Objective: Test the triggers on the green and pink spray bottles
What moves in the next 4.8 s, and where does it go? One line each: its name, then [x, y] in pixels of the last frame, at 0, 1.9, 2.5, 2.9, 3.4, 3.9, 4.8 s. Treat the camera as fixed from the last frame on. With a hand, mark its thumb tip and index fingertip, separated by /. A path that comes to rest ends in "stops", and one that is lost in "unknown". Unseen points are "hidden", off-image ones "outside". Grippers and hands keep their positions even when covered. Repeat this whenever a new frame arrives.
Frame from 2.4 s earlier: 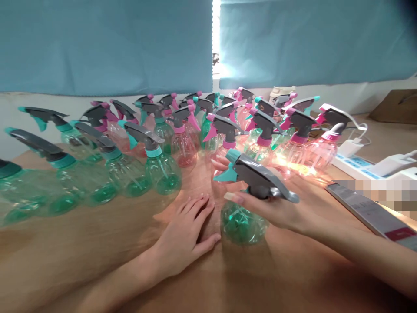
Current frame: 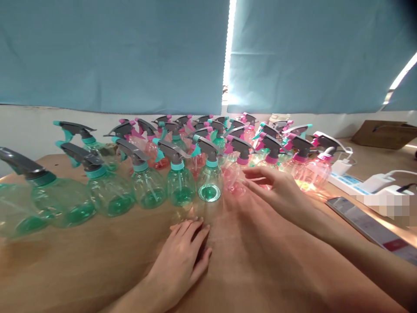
light pink spray bottle: [237, 173] [278, 231] [274, 220] [276, 220] stops
left hand: [205, 246]/[211, 230] [279, 275]/[262, 214] [239, 247]/[237, 214] [239, 247]/[237, 215] [239, 249]/[240, 219] stops
right hand: [243, 182]/[239, 172] [277, 207]/[269, 202] [264, 199]/[262, 198] [266, 199]/[268, 204] [265, 202]/[257, 193] [266, 199]/[251, 189] [267, 198]/[270, 204]

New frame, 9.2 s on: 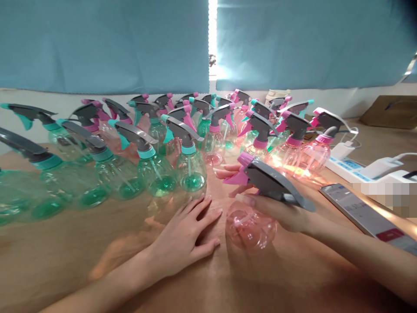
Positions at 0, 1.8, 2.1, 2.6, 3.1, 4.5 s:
right hand: [236, 197]/[220, 182] [248, 199]/[242, 197] [245, 197]/[228, 171] [239, 194]/[232, 171] [237, 193]/[230, 183] [250, 199]/[252, 200]

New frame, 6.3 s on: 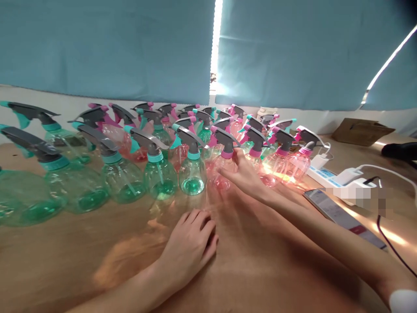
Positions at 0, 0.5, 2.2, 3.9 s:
darker pink spray bottle: [253, 162] [253, 162] [255, 255] hidden
left hand: [212, 236]/[216, 232] [238, 233]/[244, 232] [270, 294]/[247, 220] [209, 247]/[209, 216]
right hand: [218, 168]/[226, 149] [263, 168]/[264, 160] [232, 227]/[233, 217] unknown

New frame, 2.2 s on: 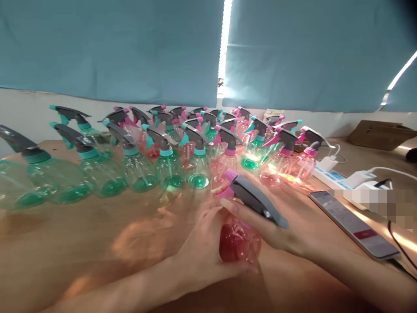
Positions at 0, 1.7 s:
left hand: [261, 273]/[244, 209] [210, 234]/[212, 208]

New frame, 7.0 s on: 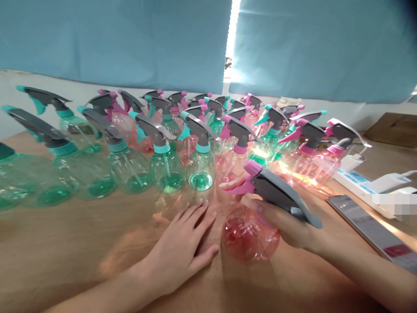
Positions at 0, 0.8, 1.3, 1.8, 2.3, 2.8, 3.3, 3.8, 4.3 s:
darker pink spray bottle: hidden [256, 221] [255, 222] [256, 226] [251, 225] [249, 217] [250, 215] stops

